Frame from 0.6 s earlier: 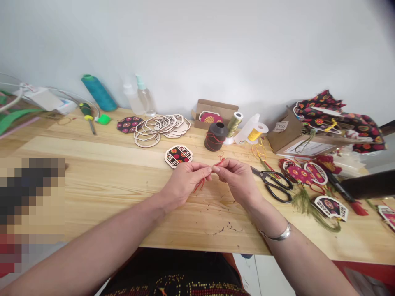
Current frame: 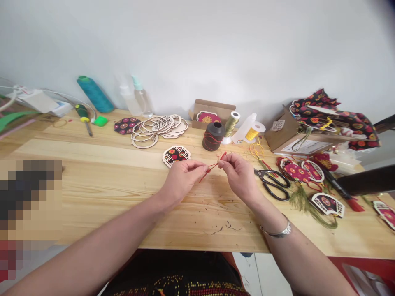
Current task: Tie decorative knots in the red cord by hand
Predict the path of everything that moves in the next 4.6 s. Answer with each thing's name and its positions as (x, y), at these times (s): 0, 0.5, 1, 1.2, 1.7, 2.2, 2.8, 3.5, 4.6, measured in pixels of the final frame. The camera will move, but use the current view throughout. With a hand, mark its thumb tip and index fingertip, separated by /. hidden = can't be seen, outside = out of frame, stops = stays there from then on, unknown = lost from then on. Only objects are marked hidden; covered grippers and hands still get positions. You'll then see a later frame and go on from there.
left hand: (210, 166)/(212, 169) (214, 178)/(217, 178) (211, 169)/(214, 164) (212, 171)/(216, 171) (215, 174)/(217, 173) (212, 169)/(213, 171) (209, 165)/(210, 166) (208, 163)/(210, 165) (212, 169)/(212, 172)
right hand: (220, 161)/(221, 168) (218, 159)/(221, 167) (213, 165)/(217, 171) (212, 166)/(216, 172) (212, 168)/(217, 173) (216, 166)/(212, 172) (212, 172)/(212, 174) (214, 171)/(213, 175) (211, 167)/(214, 170)

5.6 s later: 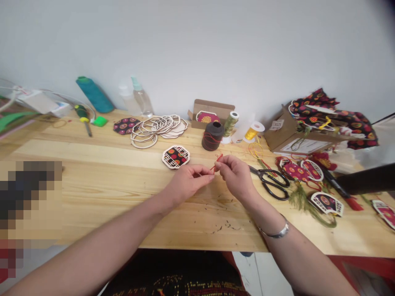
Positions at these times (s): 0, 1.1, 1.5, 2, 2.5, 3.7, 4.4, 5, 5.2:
red cord: (216, 164) (214, 166) (214, 167) (215, 169) (208, 167) stops
left hand: (215, 176)/(215, 178) (211, 172)/(213, 162) (212, 172)/(214, 173) (211, 173)/(215, 173) (208, 167)/(210, 169) (211, 166)/(212, 167) (213, 170)/(213, 173) stops
right hand: (216, 162)/(217, 168) (212, 166)/(215, 171) (210, 166)/(213, 171) (208, 168)/(214, 173) (213, 167)/(214, 172) (212, 161)/(208, 168) (210, 165)/(214, 170) (209, 168)/(212, 170) (212, 165)/(214, 170)

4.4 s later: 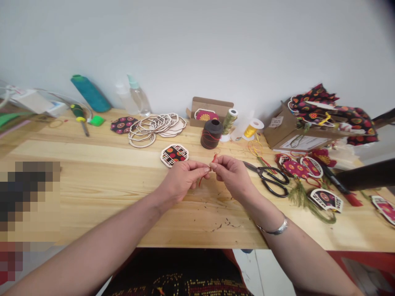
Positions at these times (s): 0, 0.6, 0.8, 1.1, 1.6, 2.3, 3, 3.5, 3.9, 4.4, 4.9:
red cord: (211, 165) (209, 165) (209, 165) (212, 163) (213, 162) (211, 164) (210, 165) (208, 165) (205, 163) (203, 164) (208, 165)
left hand: (212, 168)/(212, 172) (211, 168)/(211, 171) (211, 168)/(211, 171) (208, 164)/(209, 166) (211, 177)/(214, 178) (211, 169)/(215, 167) (212, 169)/(213, 175) (207, 165)/(210, 169) (205, 162)/(208, 165) (205, 161)/(205, 165) (210, 166)/(211, 168)
right hand: (209, 163)/(213, 168) (208, 166)/(211, 169) (211, 163)/(213, 168) (216, 160)/(216, 165) (216, 157)/(218, 163) (211, 163)/(214, 167) (209, 164)/(213, 169) (212, 166)/(208, 168) (211, 168)/(211, 173) (204, 184)/(205, 186) (210, 160)/(207, 168)

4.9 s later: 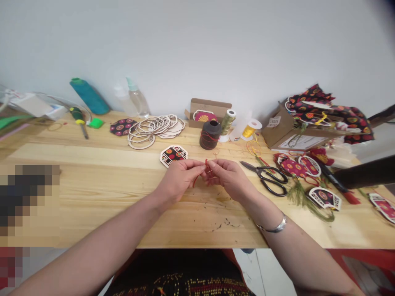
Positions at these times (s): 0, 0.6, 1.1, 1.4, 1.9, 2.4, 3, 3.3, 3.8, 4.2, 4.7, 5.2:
left hand: (209, 166)/(210, 169) (209, 169)/(209, 173) (209, 167)/(208, 171) (210, 167)/(209, 172) (213, 174)/(213, 176) (213, 177)/(215, 181) (213, 172)/(213, 162) (212, 170)/(213, 166) (210, 170)/(211, 173) (211, 170)/(213, 172) (206, 165)/(208, 167) (204, 162)/(206, 164)
right hand: (208, 161)/(206, 169) (206, 165)/(211, 169) (206, 166)/(211, 169) (208, 165)/(212, 169) (212, 160)/(215, 164) (213, 159)/(216, 165) (208, 163)/(212, 168) (207, 164)/(211, 169) (207, 164)/(211, 168) (207, 165)/(212, 169) (210, 167)/(211, 173) (204, 175)/(205, 177)

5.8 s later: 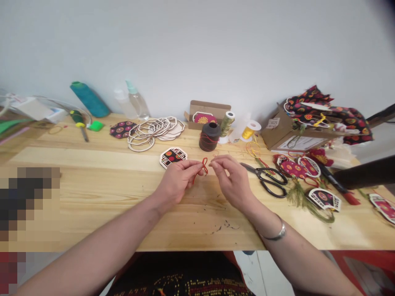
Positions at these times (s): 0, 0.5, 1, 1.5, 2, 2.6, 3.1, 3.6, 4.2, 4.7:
left hand: (205, 164)/(206, 167) (207, 169)/(208, 174) (209, 171)/(210, 172) (209, 170)/(209, 173) (207, 168)/(208, 169) (209, 176)/(213, 176) (207, 175)/(213, 176) (208, 173)/(210, 161) (208, 172)/(211, 172) (208, 174)/(211, 174)
right hand: (212, 165)/(209, 170) (204, 167)/(208, 169) (207, 165)/(211, 170) (206, 166)/(210, 170) (213, 163)/(213, 168) (211, 162)/(215, 168) (212, 162)/(216, 168) (209, 166)/(211, 171) stops

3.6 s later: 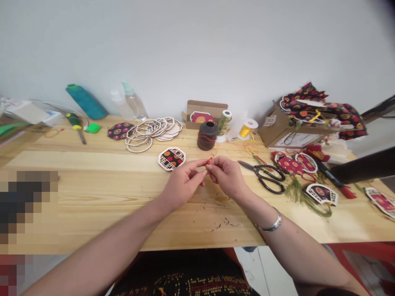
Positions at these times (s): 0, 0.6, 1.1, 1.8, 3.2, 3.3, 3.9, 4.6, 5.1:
left hand: (206, 172)/(209, 160) (206, 171)/(209, 170) (207, 172)/(209, 172) (202, 165)/(203, 165) (204, 164)/(204, 165) (204, 165)/(204, 166) (206, 167)/(207, 169) (207, 169)/(207, 172) (208, 169)/(209, 172)
right hand: (207, 165)/(209, 170) (204, 166)/(209, 169) (205, 167)/(211, 169) (209, 166)/(211, 172) (207, 163)/(202, 171) (205, 163)/(200, 171) (204, 165)/(207, 169) (205, 165)/(206, 170) (209, 165)/(209, 169)

